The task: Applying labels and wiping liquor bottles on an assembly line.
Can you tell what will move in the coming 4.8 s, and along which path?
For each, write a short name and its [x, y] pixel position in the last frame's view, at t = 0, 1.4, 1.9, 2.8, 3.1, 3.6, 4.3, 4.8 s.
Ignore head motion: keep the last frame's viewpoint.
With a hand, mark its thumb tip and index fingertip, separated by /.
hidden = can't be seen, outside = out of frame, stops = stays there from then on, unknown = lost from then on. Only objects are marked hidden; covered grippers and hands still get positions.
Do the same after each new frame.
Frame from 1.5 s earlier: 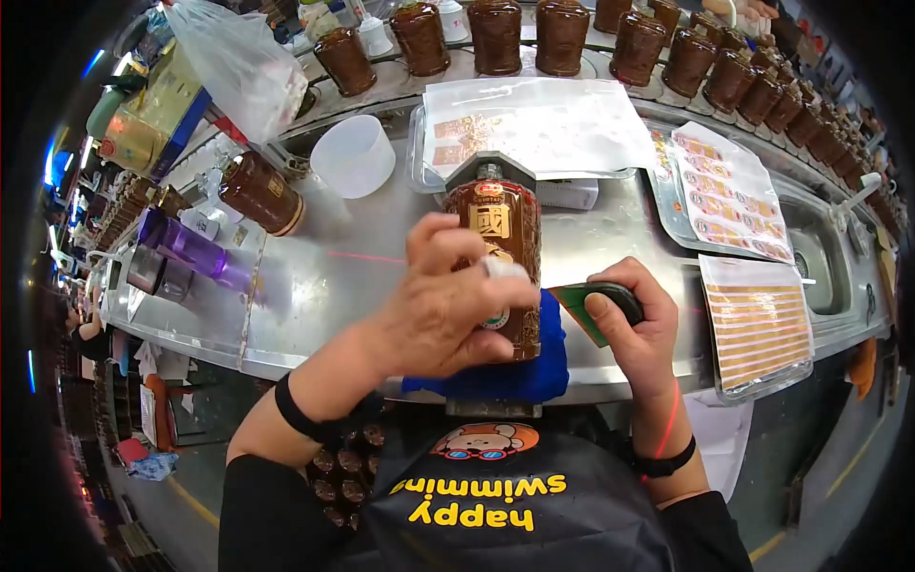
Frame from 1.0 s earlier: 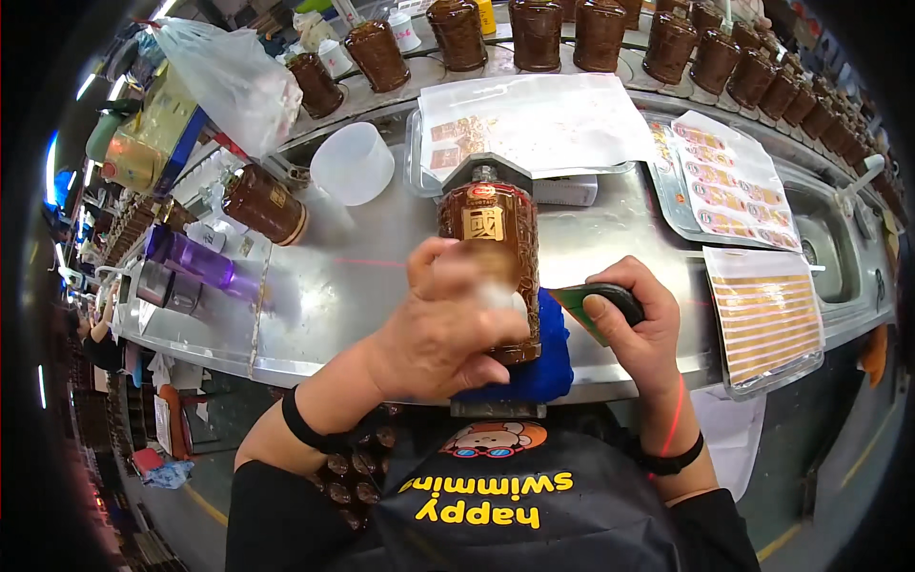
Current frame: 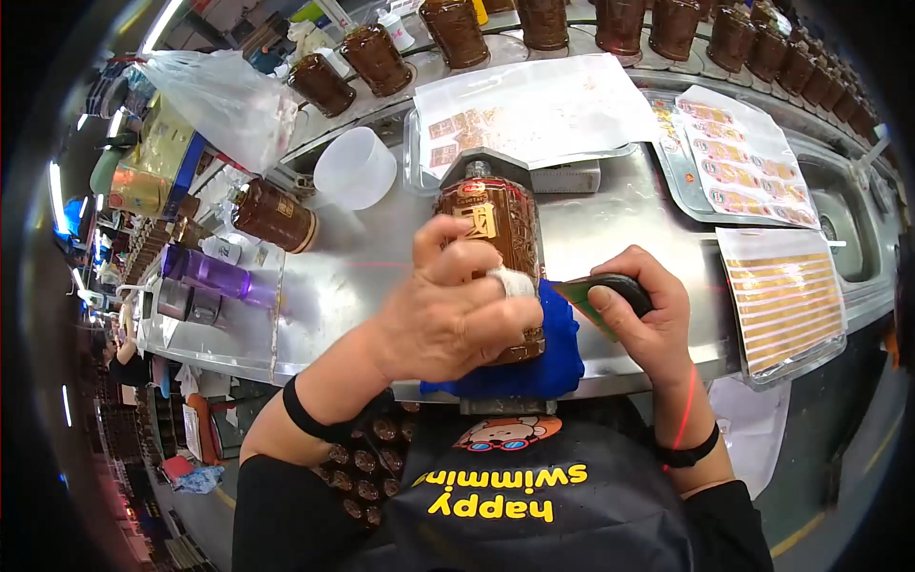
green scraper with black grip: [600, 299] [588, 310] [589, 311] [589, 311] [588, 311] [587, 311] [596, 308] [602, 291]
left hand: [509, 334]/[531, 319] [456, 345]/[427, 267] [464, 335]/[440, 257] [476, 335]/[437, 250] [474, 334]/[442, 249] [474, 333]/[441, 246] [486, 327]/[483, 294] [482, 321]/[475, 308]

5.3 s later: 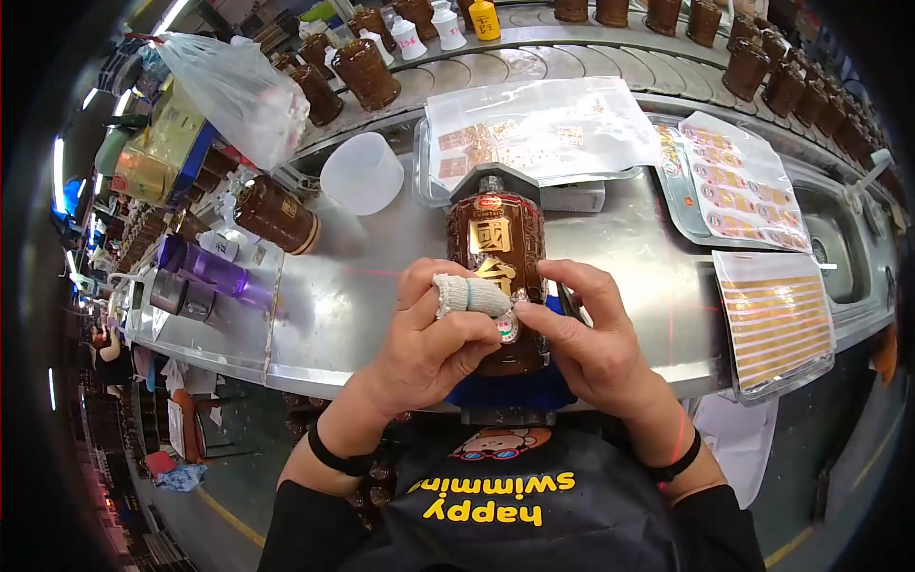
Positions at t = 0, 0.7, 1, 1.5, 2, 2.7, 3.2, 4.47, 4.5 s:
green scraper with black grip: [568, 302] [597, 315] [572, 332] [567, 337] [572, 340] [584, 333] [589, 324] stops
left hand: [500, 345]/[495, 331] [493, 344]/[488, 290] [504, 342]/[496, 282] [500, 342]/[489, 275] [508, 352]/[501, 275] [518, 398]/[525, 314] [471, 364]/[483, 261] [524, 414]/[522, 340] [524, 417]/[520, 345]
right hand: [550, 334]/[525, 305] [606, 298]/[592, 263] [578, 306]/[563, 281] [573, 316]/[561, 296] [578, 321]/[564, 299] [588, 309]/[578, 292] [595, 302]/[586, 283] [597, 301]/[590, 277] [596, 301]/[588, 275]

